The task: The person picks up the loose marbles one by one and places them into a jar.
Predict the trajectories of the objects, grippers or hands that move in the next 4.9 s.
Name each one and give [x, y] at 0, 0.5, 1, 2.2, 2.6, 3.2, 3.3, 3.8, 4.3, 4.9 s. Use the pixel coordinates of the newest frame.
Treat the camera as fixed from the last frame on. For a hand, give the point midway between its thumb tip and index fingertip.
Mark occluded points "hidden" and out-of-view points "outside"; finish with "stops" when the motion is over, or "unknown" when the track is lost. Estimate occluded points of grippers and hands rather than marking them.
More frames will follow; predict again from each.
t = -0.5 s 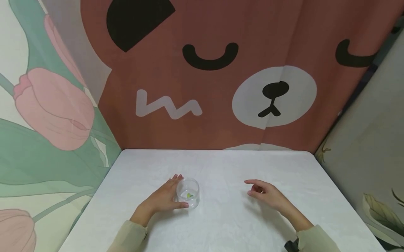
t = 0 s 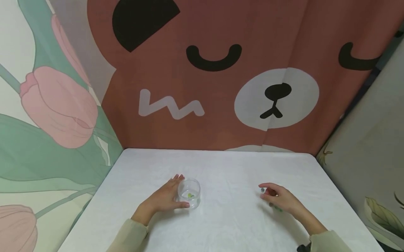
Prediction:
blue glass marble: hidden hidden hidden [279, 204] [280, 203] [274, 195] [273, 194] [259, 193] [246, 191] [237, 190]
right hand: [261, 192] [271, 197] [278, 202] [281, 205] [282, 202] [277, 195] [275, 195] [262, 194] [248, 193] [239, 192]

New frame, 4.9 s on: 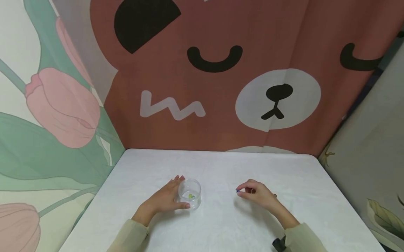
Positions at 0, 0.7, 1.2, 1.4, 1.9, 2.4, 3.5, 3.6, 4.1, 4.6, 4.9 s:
blue glass marble: [237, 191] [226, 190] [220, 188] [217, 187] [209, 186] [198, 185] [183, 194] stops
right hand: [239, 193] [228, 191] [221, 190] [218, 189] [210, 188] [199, 187] [195, 185] [196, 185] [209, 184] [221, 188] [230, 188]

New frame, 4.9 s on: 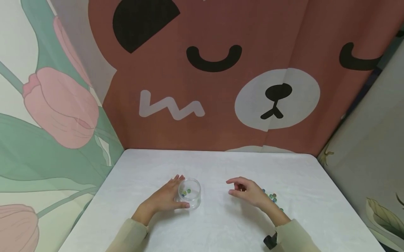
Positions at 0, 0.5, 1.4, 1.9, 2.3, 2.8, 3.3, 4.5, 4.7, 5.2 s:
green glass marble: [282, 209] [282, 209] [282, 209] [282, 209] [282, 209] [282, 209] [282, 209] [277, 205] [275, 203] [271, 201]
right hand: [229, 188] [244, 189] [263, 194] [273, 196] [278, 201] [279, 208] [279, 210] [280, 207] [278, 206] [274, 203]

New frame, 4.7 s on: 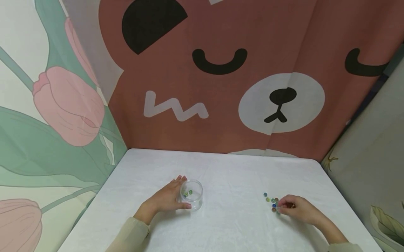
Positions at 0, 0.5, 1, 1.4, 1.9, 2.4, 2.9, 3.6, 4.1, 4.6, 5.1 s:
green glass marble: [278, 207] [274, 205] [270, 203] [266, 202] [262, 200] [258, 199] [254, 198] [246, 197] [242, 196] [238, 195] [233, 195]
right hand: [280, 210] [276, 207] [272, 204] [269, 203] [265, 202] [260, 200] [255, 199] [248, 199] [244, 198] [240, 198] [235, 197]

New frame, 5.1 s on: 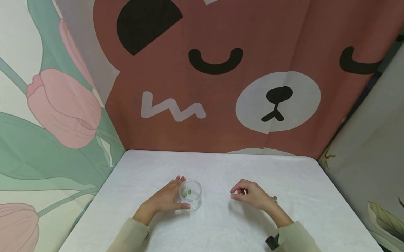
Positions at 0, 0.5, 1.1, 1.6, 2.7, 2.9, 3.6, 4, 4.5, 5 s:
green glass marble: [231, 194] [225, 193] [217, 192] [209, 190] [194, 188] [193, 188] [196, 192] stops
right hand: [233, 196] [227, 195] [219, 193] [210, 192] [195, 190] [194, 190] [194, 188] [204, 187] [218, 186] [240, 187]

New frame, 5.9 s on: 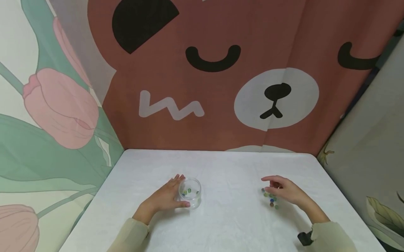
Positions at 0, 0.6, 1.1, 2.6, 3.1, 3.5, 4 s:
reddish-brown glass marble: [274, 195] [274, 195] [274, 195] [273, 193] [273, 192] [271, 190] [265, 187]
right hand: [265, 184] [273, 191] [274, 194] [276, 195] [275, 194] [273, 192] [267, 190]

